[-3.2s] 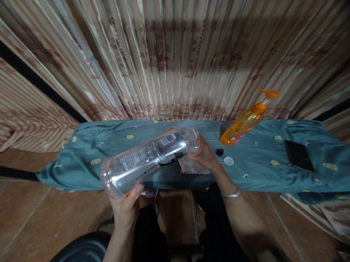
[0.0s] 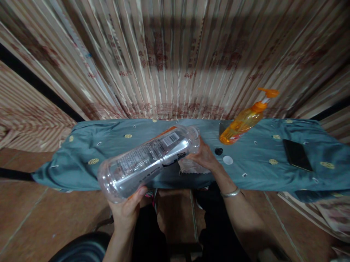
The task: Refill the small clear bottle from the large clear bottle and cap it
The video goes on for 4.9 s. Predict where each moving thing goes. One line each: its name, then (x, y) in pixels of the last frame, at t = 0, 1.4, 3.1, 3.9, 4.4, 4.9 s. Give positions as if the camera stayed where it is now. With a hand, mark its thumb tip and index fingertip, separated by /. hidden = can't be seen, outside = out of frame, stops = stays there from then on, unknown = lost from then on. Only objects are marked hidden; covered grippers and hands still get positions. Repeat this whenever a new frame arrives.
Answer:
left hand: (144, 183)/(114, 164) (145, 184)/(115, 164) (147, 184)/(107, 163) (147, 185)/(111, 165) stops
right hand: (183, 155)/(189, 133) (183, 157)/(185, 148) stops

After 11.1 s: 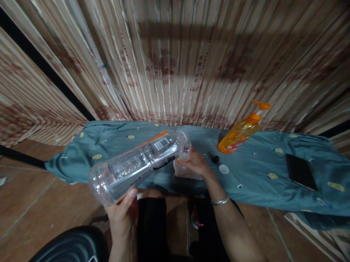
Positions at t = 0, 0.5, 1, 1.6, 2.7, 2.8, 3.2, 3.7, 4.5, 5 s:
left hand: (137, 184)/(117, 170) (138, 184)/(121, 174) (138, 188)/(121, 175) (138, 189)/(120, 175) (141, 186)/(119, 172) (141, 185)/(119, 172) (142, 186)/(121, 173) (140, 189)/(116, 176) (141, 188)/(118, 176) (142, 188)/(122, 177)

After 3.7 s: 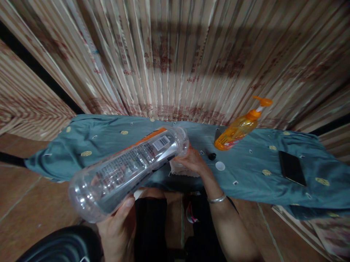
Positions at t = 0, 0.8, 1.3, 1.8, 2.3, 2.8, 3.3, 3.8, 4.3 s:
left hand: (132, 191)/(105, 176) (133, 190)/(108, 176) (135, 190)/(112, 177) (135, 190)/(115, 180) (133, 190)/(110, 178) (135, 190)/(113, 177) (136, 189)/(111, 178) (133, 189)/(114, 179) (134, 186)/(111, 176)

